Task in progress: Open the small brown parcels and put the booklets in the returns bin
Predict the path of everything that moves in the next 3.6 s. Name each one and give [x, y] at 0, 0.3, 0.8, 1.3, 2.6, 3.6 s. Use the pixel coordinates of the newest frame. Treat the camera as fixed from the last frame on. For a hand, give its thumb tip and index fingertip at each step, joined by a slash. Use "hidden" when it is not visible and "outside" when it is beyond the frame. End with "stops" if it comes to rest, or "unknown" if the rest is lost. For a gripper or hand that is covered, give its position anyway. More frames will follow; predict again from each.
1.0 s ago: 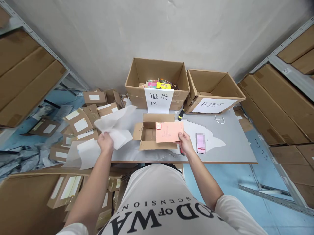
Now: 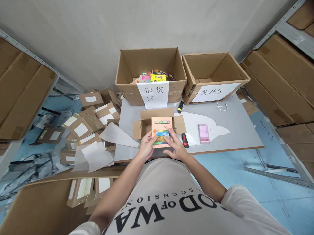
peach booklet with landscape cover: [162, 132] [163, 133] [167, 130] [163, 128] [163, 127] [159, 71]
left hand: [159, 136]/[160, 130] [159, 137]/[160, 131] [164, 141]/[160, 129] [158, 135]/[158, 127] [163, 136]/[163, 131] [155, 144]/[155, 140]
right hand: [164, 151]/[163, 137] [172, 136]/[169, 129] [174, 134]/[173, 130] [168, 139]/[171, 126] [170, 138]/[166, 132] [161, 69]/[159, 69]

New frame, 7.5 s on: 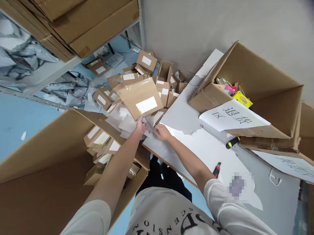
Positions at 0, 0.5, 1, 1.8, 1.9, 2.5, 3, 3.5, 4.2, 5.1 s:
small opened cardboard box: [141, 97] [156, 106] stops
translucent white wrapping sheet: [151, 129] [158, 129] [157, 131] [178, 131] [181, 133] [177, 141] [181, 145] [178, 148] [183, 152] [183, 152]
left hand: [141, 116]/[145, 118] [157, 119]/[157, 121] unknown
right hand: [154, 132]/[154, 131] [159, 132]/[160, 128] [162, 141]/[157, 137] [185, 123]/[185, 121] [190, 125]/[190, 124] [198, 146]/[197, 148] [197, 148]/[204, 146] [190, 154]/[194, 147] [231, 193]/[239, 194] [180, 170]/[178, 161]

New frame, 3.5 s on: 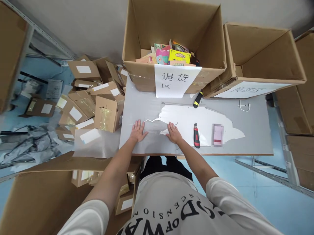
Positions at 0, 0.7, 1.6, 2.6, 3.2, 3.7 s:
small taped brown parcel with white labels: hidden hidden hidden [110, 193] [103, 207] outside
left hand: [147, 131]/[143, 122] [159, 147]/[153, 138] [136, 198]/[134, 191] unknown
right hand: [167, 134]/[168, 125] [213, 141]/[221, 138] [153, 157]/[148, 152] [102, 193]/[112, 182] [99, 206]/[105, 198] outside

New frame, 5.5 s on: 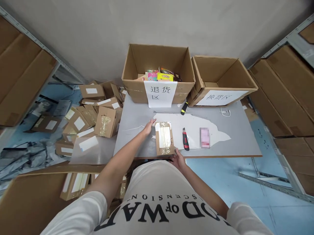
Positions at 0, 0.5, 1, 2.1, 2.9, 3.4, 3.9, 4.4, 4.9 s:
left hand: [153, 120]/[157, 120] [150, 120]/[155, 122] [146, 143]/[148, 137] [152, 146]/[151, 140] [148, 140]/[147, 134] [151, 140]/[149, 135] [148, 140]/[148, 136] [151, 150]/[148, 141] [150, 145]/[150, 141]
right hand: [177, 149]/[169, 149] [182, 143]/[174, 144] [182, 130]/[177, 129] [174, 145]/[175, 137] [177, 136]/[176, 134] [175, 135]/[175, 137] [176, 135]/[175, 137] [174, 150]/[176, 138] [175, 145]/[175, 138]

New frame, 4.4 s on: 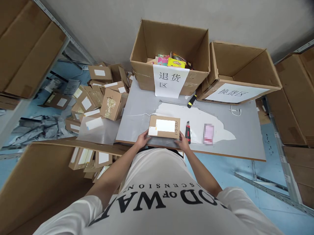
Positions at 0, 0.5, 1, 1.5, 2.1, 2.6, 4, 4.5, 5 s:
left hand: [152, 138]/[150, 129] [152, 133]/[152, 129] [150, 127]/[149, 122] [151, 129]/[149, 123] [147, 131]/[147, 125] [151, 134]/[151, 128] [152, 128]/[150, 124] [150, 137]/[149, 131] [149, 130]/[149, 128]
right hand: [175, 141]/[179, 130] [177, 136]/[177, 130] [180, 128]/[180, 126] [179, 128]/[178, 127] [181, 133]/[181, 128] [177, 137]/[177, 131] [178, 125]/[178, 129] [176, 139]/[177, 129] [177, 132]/[177, 127]

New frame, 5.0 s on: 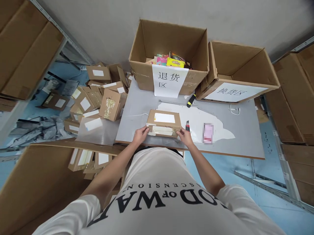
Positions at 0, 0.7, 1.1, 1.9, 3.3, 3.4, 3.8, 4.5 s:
red and black utility knife: [187, 127] [187, 127] [187, 127] [193, 130] [71, 133] [84, 130] [100, 121] [101, 120]
left hand: [148, 130]/[149, 128] [151, 128]/[149, 123] [151, 128]/[148, 123] [160, 140]/[160, 130] [157, 141]/[160, 131] [156, 141]/[160, 131] [156, 143]/[160, 131] [155, 144]/[159, 131]
right hand: [177, 132]/[177, 126] [177, 124]/[177, 125] [176, 125]/[178, 125] [185, 136]/[189, 133] [164, 128]/[157, 122] stops

